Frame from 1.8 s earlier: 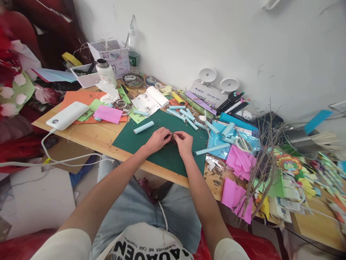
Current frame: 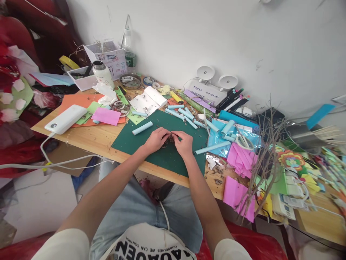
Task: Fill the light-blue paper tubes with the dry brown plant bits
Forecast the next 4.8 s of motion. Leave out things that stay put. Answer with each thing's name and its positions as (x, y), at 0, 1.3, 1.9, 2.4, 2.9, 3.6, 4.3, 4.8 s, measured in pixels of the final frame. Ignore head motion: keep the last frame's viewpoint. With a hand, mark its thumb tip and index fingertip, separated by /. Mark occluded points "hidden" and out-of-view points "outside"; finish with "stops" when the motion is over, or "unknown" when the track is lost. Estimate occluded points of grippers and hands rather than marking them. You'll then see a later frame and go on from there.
left hand: (169, 135)/(170, 135) (171, 133)/(172, 133) (171, 129)/(172, 131) (174, 130)/(176, 131) (173, 129)/(176, 133) (171, 131)/(174, 133) (163, 136)/(166, 133) (168, 138)/(170, 131)

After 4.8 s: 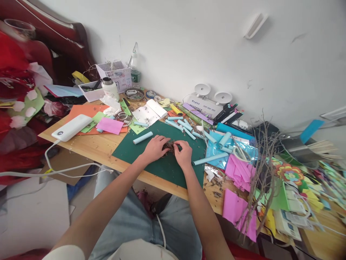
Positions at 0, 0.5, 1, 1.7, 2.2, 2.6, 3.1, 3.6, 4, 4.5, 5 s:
left hand: (169, 148)/(171, 141) (167, 145)/(169, 141) (171, 144)/(171, 145) (168, 144)/(170, 144) (163, 145)/(166, 144) (169, 143)/(171, 144) (169, 145)/(171, 144) (171, 143)/(171, 144) (171, 144)/(173, 143) (170, 144)/(172, 143) (175, 144)/(175, 144)
right hand: (176, 145)/(174, 145) (176, 144)/(174, 145) (176, 145)/(173, 145) (178, 144)/(176, 141) (167, 147)/(165, 144) (175, 144)/(172, 145) (174, 145)/(170, 144) (178, 143)/(176, 144) (177, 144)/(175, 145) (175, 145)/(172, 144) (177, 143)/(176, 144)

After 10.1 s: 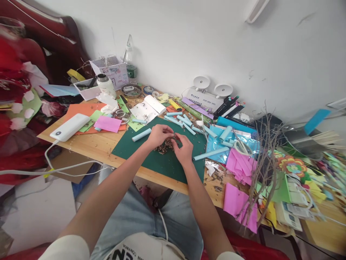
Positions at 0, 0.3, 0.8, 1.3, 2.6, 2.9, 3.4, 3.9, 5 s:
left hand: (175, 135)/(173, 135) (175, 136)/(174, 138) (172, 136)/(170, 139) (156, 147)/(155, 140) (171, 138)/(170, 138) (172, 139)/(171, 137) (173, 142)/(171, 141) (174, 138)/(172, 137) (174, 139)/(176, 139)
right hand: (175, 139)/(174, 134) (176, 140)/(173, 139) (178, 139)/(176, 141) (161, 148)/(159, 146) (180, 139)/(176, 138) (175, 140)/(172, 137) (175, 141)/(171, 141) (180, 137)/(179, 137) (176, 139)/(176, 139)

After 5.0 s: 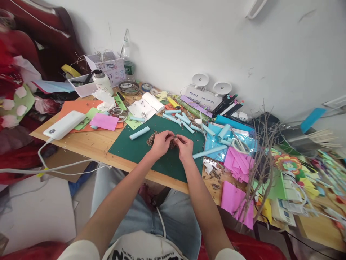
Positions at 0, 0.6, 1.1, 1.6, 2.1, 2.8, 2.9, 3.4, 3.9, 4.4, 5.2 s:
left hand: (172, 137)/(174, 138) (175, 135)/(172, 134) (174, 136)/(172, 137) (173, 135)/(171, 136) (168, 134)/(172, 133) (163, 141)/(165, 139) (163, 144)/(165, 142) (165, 136)/(168, 138) (171, 137)/(171, 136) (171, 139)/(172, 138) (167, 139)/(171, 137)

